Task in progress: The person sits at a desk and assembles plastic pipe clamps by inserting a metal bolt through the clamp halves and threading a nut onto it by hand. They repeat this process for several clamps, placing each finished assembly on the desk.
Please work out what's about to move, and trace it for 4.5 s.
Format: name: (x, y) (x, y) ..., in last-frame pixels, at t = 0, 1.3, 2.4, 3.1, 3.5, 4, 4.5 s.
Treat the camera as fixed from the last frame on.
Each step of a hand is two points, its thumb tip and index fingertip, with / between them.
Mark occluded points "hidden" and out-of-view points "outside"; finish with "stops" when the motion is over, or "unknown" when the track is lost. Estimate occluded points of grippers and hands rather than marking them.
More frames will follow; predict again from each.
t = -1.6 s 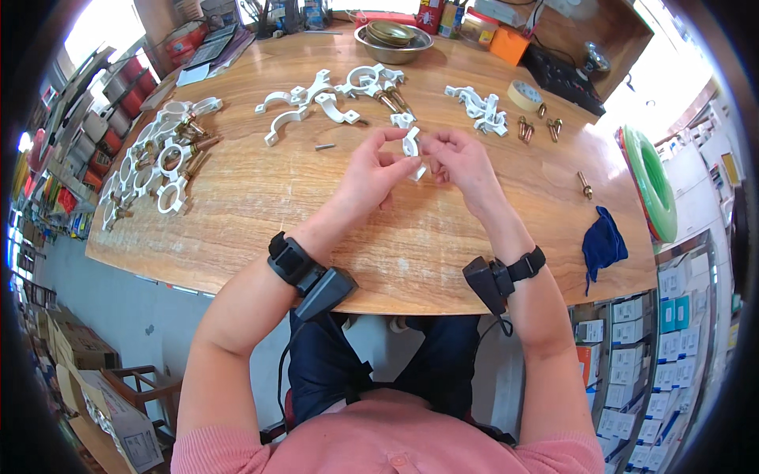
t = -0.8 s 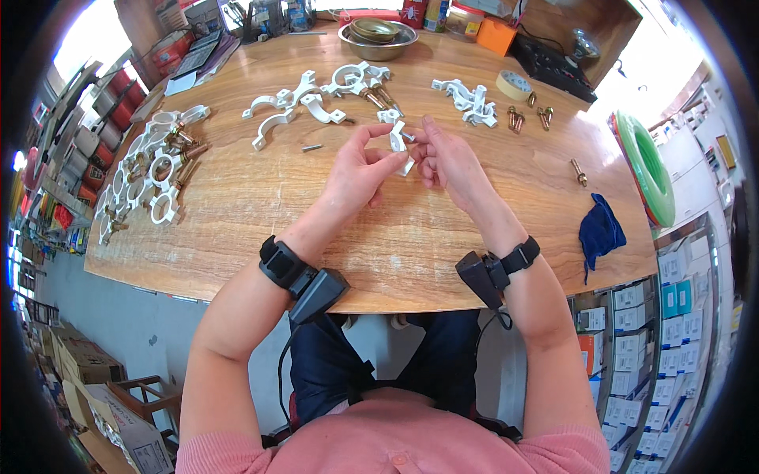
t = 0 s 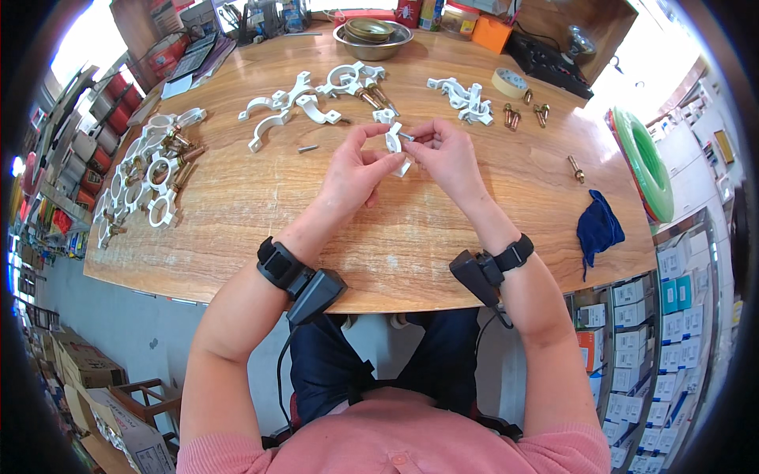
white clamp half with threaded boss: (395, 142) (378, 170) (368, 171) (354, 172) (333, 144) (330, 145) (298, 132)
small silver bolt: (406, 135) (394, 137) hidden (445, 113) (465, 137) hidden hidden
left hand: (401, 157)/(389, 134) (386, 134)/(399, 150) (370, 132)/(393, 138) (358, 121)/(373, 129) (327, 107)/(347, 118) (317, 100)/(350, 110) (278, 96)/(302, 92)
right hand: (404, 141)/(409, 137) (405, 142)/(394, 133) (397, 140)/(388, 131) (448, 118)/(447, 115) (469, 142)/(469, 138) (434, 126)/(434, 123) (433, 114)/(432, 115)

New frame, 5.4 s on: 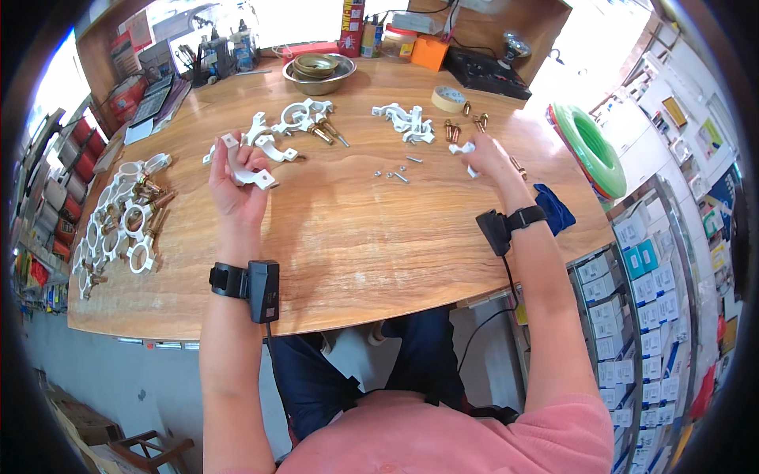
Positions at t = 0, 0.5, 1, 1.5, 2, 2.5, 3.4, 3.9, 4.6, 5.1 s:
white clamp half with threaded boss: (241, 171) (219, 174) (237, 163) (287, 191) (306, 191) (320, 190) (322, 192) (322, 193) (314, 193) (295, 189)
white plain arched clamp half: (272, 148) (272, 148) (291, 111) (319, 154) (338, 158) (333, 163) (333, 167) (333, 167) (321, 165) (309, 168)
left hand: (217, 142)/(238, 131) (193, 150)/(214, 141) (208, 139)/(232, 127) (276, 150)/(295, 133) (300, 161)/(309, 148) (308, 178)/(311, 150) (307, 174)/(315, 151) (307, 173)/(314, 151) (296, 167)/(308, 152) (270, 157)/(291, 148)
right hand: (460, 153)/(469, 145) (329, 155)/(329, 137) (319, 109)/(312, 112) (355, 161)/(333, 172) (343, 191)/(345, 171) (344, 190)/(346, 163) (341, 194)/(345, 167) (339, 195)/(345, 169) (360, 172)/(357, 151) (407, 180)/(414, 177)

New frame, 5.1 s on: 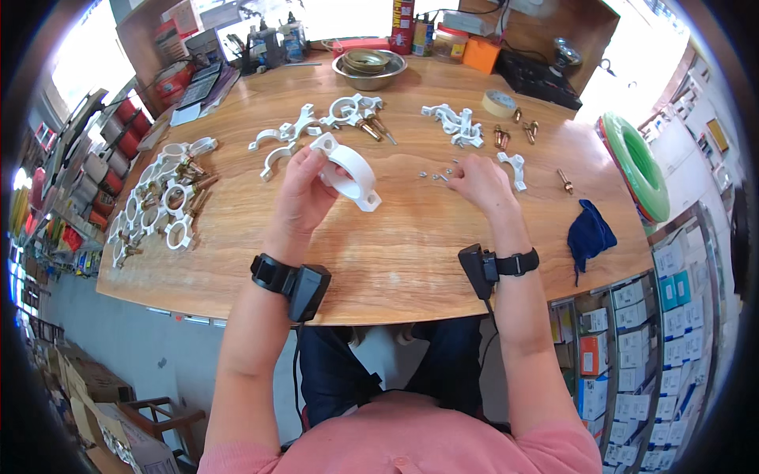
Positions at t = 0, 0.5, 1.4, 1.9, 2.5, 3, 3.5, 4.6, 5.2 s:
white clamp half with threaded boss: (339, 182) (363, 198) (387, 195) (399, 194) (371, 182) (372, 197) (373, 200) (386, 212) (389, 210)
white plain arched clamp half: (355, 164) (380, 176) (377, 156) hidden hidden hidden hidden (372, 210) (373, 208)
small silver bolt: (445, 179) (405, 154) (363, 163) (397, 160) (367, 153) (382, 167) (384, 172) (397, 184) (400, 183)
small silver nut: (448, 172) (448, 172) (448, 172) (448, 172) (448, 172) (448, 172) (448, 172) (398, 186) (400, 188)
left hand: (317, 149)/(338, 141) (346, 163)/(363, 156) (381, 169)/(384, 151) (383, 163)/(390, 151) (355, 151)/(370, 158) (369, 163)/(378, 170) (373, 165)/(381, 176) (385, 177)/(392, 184) (391, 176)/(397, 186)
right hand: (455, 183)/(462, 180) (419, 165)/(419, 154) (388, 175)/(395, 160) (406, 156)/(398, 153) (521, 98)/(511, 95) (472, 152)/(476, 150) (453, 168)/(455, 162) (403, 190)/(400, 180) (405, 189)/(404, 179)

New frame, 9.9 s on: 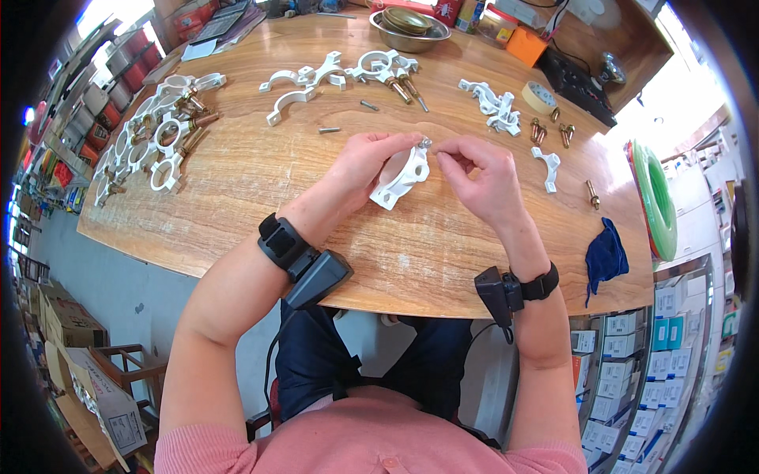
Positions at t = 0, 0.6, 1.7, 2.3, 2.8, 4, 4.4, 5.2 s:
white clamp half with threaded boss: (408, 177) (412, 184) (420, 184) (424, 183) (438, 177) (414, 175) stops
white plain arched clamp half: hidden (389, 180) (411, 149) hidden hidden (408, 143) stops
left hand: (415, 135)/(420, 149) (418, 140)/(422, 154) (429, 162)/(430, 150) (431, 159)/(433, 148) (451, 153)/(451, 153) (424, 151)/(431, 142) stops
right hand: (442, 156)/(437, 143) (434, 161)/(435, 145) (444, 155)/(445, 145) (444, 154)/(446, 141) (465, 151)/(465, 139) (452, 152)/(442, 136) (452, 152)/(442, 135) (451, 156)/(445, 143)

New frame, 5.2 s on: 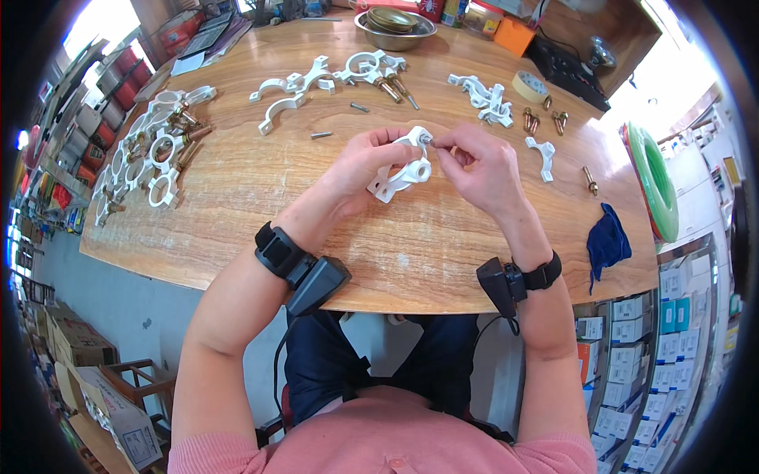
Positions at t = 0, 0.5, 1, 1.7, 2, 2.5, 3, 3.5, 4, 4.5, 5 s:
white clamp half with threaded boss: (410, 174) (411, 176) (412, 178) (429, 181) (430, 182) (432, 182) (389, 142) (422, 143) (437, 126) (413, 159) (399, 155)
white plain arched clamp half: (402, 142) (401, 142) (399, 145) (409, 137) (410, 138) (411, 138) (375, 146) (410, 161) (435, 167) (419, 124) (428, 115)
small silver bolt: (426, 139) (425, 140) (428, 144) hidden hidden hidden (387, 107) (407, 123) (428, 141) (450, 161) (428, 171)
left hand: (418, 150)/(423, 141) (419, 150)/(423, 143) (420, 153)/(420, 142) (430, 166)/(418, 136) (429, 166)/(415, 134) (430, 167)/(418, 135) (376, 113)/(396, 120) (394, 121)/(413, 121) (431, 152)/(438, 135) (405, 135)/(411, 132) (393, 113)/(407, 117)
right hand: (444, 152)/(437, 139) (450, 148)/(435, 133) (447, 151)/(435, 137) (437, 145)/(441, 141) (437, 145)/(441, 148) (440, 138)/(439, 150) (406, 187)/(405, 139) (419, 156)/(415, 140) (443, 128)/(434, 133) (422, 152)/(430, 127) (438, 139)/(433, 112)

